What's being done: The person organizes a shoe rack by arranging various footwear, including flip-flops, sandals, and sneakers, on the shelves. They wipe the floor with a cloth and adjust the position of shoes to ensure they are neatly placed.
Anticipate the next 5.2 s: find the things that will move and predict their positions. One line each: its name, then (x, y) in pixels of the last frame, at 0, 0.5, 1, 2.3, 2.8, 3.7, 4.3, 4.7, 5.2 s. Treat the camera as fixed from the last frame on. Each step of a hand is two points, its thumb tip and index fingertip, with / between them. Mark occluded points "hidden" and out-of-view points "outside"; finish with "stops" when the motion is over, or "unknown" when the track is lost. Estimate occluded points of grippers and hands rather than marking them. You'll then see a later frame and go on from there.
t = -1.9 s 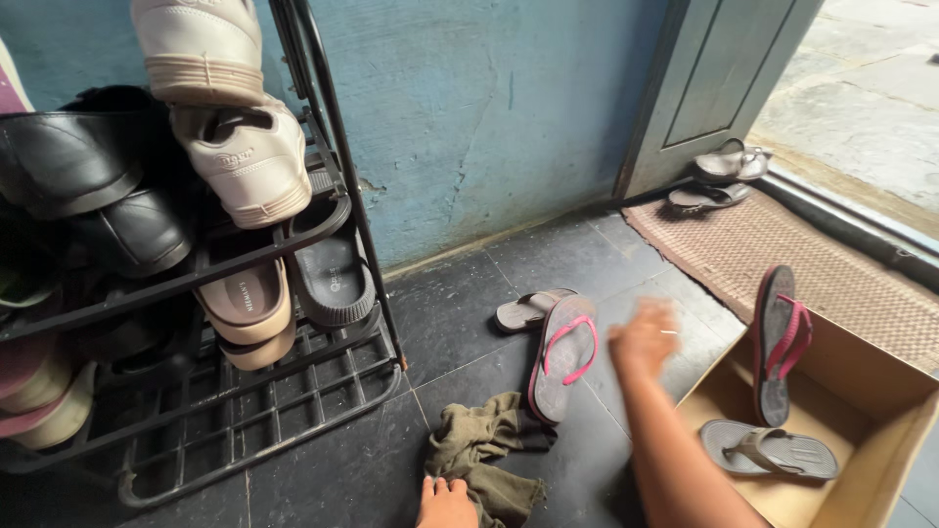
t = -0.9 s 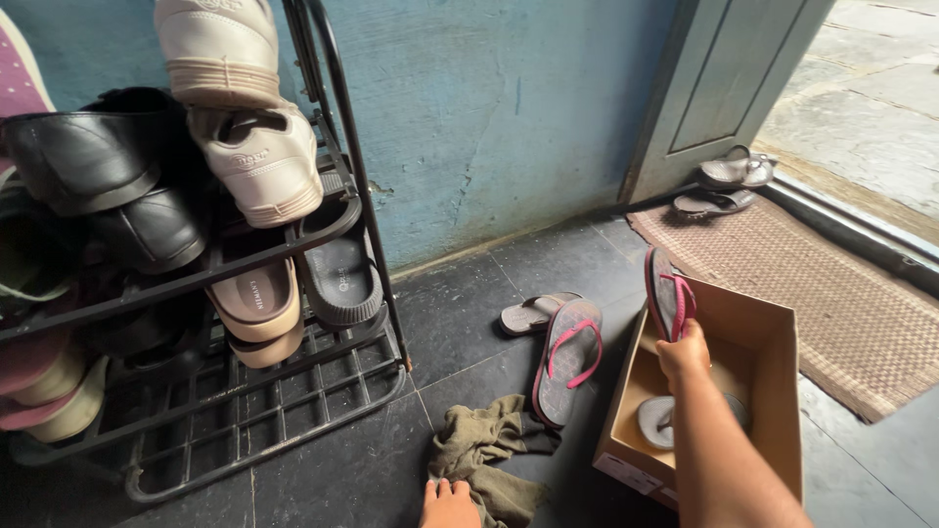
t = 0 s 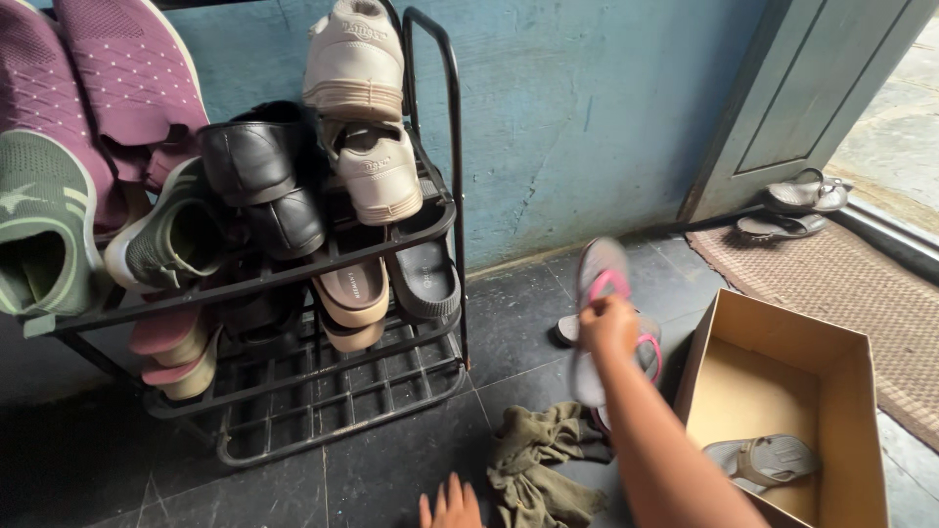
grey flip-flop with pink straps: (602, 308) (523, 371) (523, 371) (507, 380) (513, 383) (498, 392) (437, 416) (384, 434) (332, 449)
grey flip-flop with pink straps: (643, 356) (624, 362) (626, 359) (551, 368) (555, 365) (542, 377) (490, 412) (440, 420) (384, 426)
left hand: (474, 486)/(463, 474) (466, 500)/(447, 484) (466, 503)/(448, 486) (473, 501)/(455, 486) (414, 460)/(410, 415) (331, 477)/(304, 417) (228, 510)/(170, 453) outside/(137, 487) outside/(38, 507)
right hand: (590, 305)/(594, 306) (583, 367)/(588, 357) (602, 368)/(607, 352) (531, 392)/(530, 375) (529, 393)/(534, 376) (511, 397)/(524, 373) (450, 428)/(469, 398) (403, 443)/(420, 400) (361, 450)/(368, 411)

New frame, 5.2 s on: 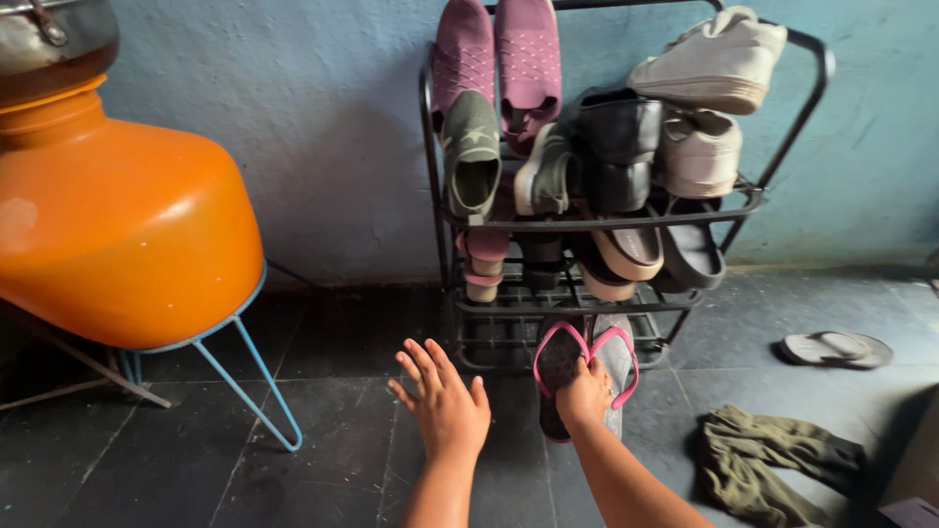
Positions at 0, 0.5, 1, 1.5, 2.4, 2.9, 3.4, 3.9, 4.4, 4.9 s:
grey flip-flop with pink straps: (560, 375) (489, 330) (477, 325) stops
grey flip-flop with pink straps: (612, 370) (536, 330) (514, 326) stops
small grey flip-flop: outside outside outside outside outside outside (910, 331) (854, 385) stops
small grey flip-flop: (836, 349) (836, 349) (836, 349) (836, 349) (836, 349) (836, 349) (836, 349) (836, 349) (836, 349) (815, 347)
left hand: (477, 379)/(426, 341) (466, 354)/(406, 323) (485, 365)/(432, 326) (560, 384)/(534, 331) (695, 379)/(686, 320) (703, 383)/(695, 324) (704, 384)/(693, 325) (700, 395)/(689, 338) (705, 405)/(696, 348) (707, 415)/(697, 360)
right hand: (571, 387)/(580, 358) (504, 350)/(511, 322) (519, 362)/(520, 329) (804, 388)/(800, 379) outside/(933, 524) outside (911, 334)/(918, 317) (814, 363)/(831, 361) (791, 356)/(812, 345) (788, 369)/(817, 361)

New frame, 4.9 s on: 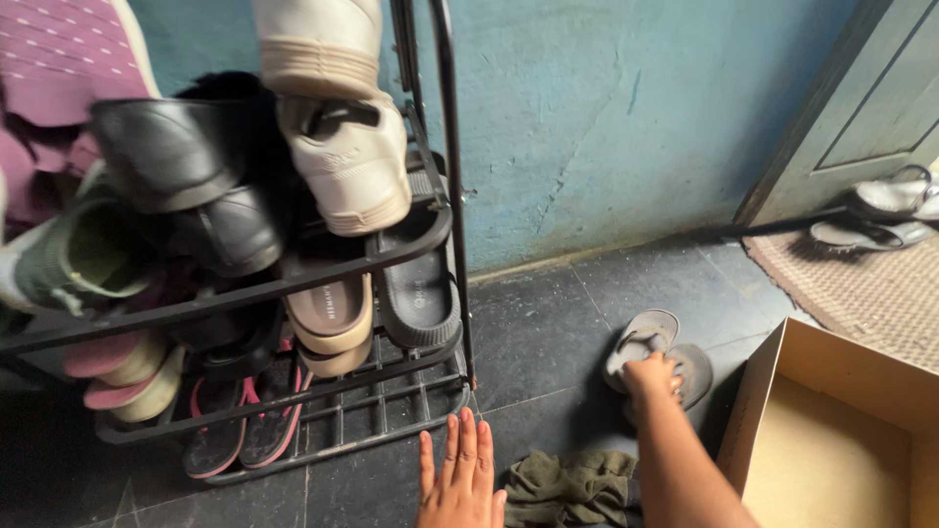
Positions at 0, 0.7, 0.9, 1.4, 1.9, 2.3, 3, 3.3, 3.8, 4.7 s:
small grey flip-flop: (681, 380) (472, 452) (440, 461) (421, 462) (424, 452) (421, 454) (403, 467) stops
small grey flip-flop: (641, 346) (419, 421) (374, 439) (351, 442) (332, 449) (317, 455) (284, 475) stops
olive green cloth: (569, 488) (569, 488) (569, 488) (569, 488) (569, 488) (569, 488) (586, 517) (573, 516) (474, 487) (473, 466)
left hand: (508, 492)/(481, 425) (202, 524)/(105, 466) outside/(32, 513) outside/(7, 517) outside/(11, 518) outside/(8, 517) outside outside outside outside
right hand: (628, 368)/(656, 350) (426, 438)/(458, 413) (397, 442)/(432, 422) (378, 457)/(427, 416) (393, 443)/(420, 401) (401, 446)/(416, 406) (546, 481)/(587, 466) (538, 485)/(570, 470) (484, 430)/(504, 399) (464, 449)/(490, 401)

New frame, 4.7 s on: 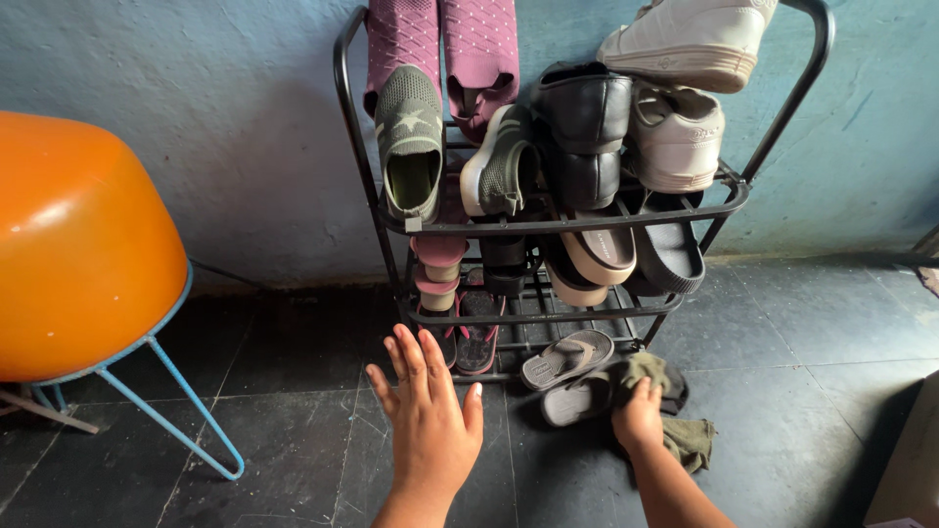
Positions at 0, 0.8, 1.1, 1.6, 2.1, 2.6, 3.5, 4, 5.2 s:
olive green cloth: (659, 406) (652, 402) (654, 401) (651, 402) (650, 407) (659, 413) (648, 406) (649, 406) (621, 386)
right hand: (617, 403)/(646, 368) (628, 403)/(632, 364) (633, 400)/(648, 362) (630, 402)/(631, 368) (629, 409)/(629, 379) (649, 415)/(658, 392) (627, 410)/(623, 387) (627, 413)/(646, 383) (601, 395)/(615, 359)

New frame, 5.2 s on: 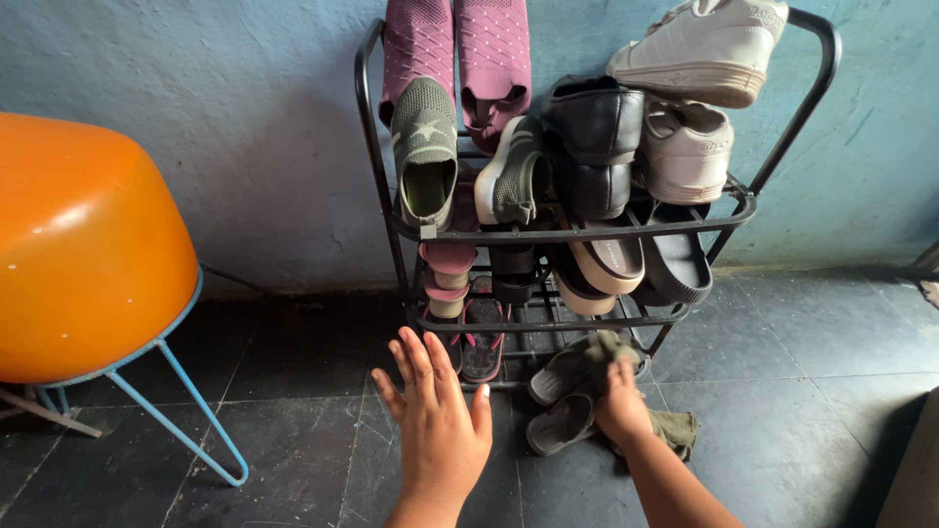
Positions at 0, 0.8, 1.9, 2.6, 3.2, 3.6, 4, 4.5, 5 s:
olive green cloth: (628, 393) (656, 401) (647, 403) (662, 414) (644, 416) (645, 411) (643, 406) (628, 401) (630, 401)
right hand: (606, 403)/(619, 367) (616, 418)/(659, 392) (611, 423)/(635, 402) (622, 441)/(663, 423) (600, 469)/(605, 427) (613, 446)/(630, 418) (619, 434)/(640, 408) (605, 425)/(610, 405) (603, 434)/(608, 409)

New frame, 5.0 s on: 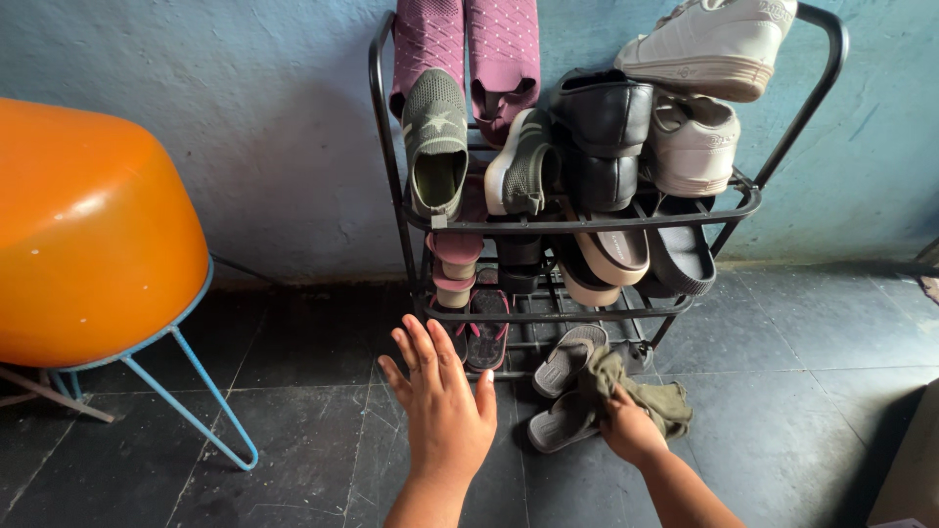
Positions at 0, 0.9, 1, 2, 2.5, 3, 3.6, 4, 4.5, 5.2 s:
small grey flip-flop: (569, 418) (569, 418) (569, 418) (569, 418) (571, 411) (591, 419) (615, 375) (608, 369) (614, 365) (569, 326)
small grey flip-flop: (569, 359) (569, 359) (569, 359) (569, 359) (569, 359) (569, 359) (569, 359) (569, 359) (568, 358) (537, 327)
olive green cloth: (631, 392) (630, 392) (633, 392) (670, 378) (694, 412) stops
right hand: (603, 424)/(608, 399) (595, 415)/(609, 389) (596, 416)/(615, 390) (646, 395)/(677, 398) (591, 416)/(596, 406) (589, 423)/(595, 408) (607, 384)/(617, 366) (603, 385)/(610, 378) (565, 387)/(572, 361) (540, 337)/(556, 318)

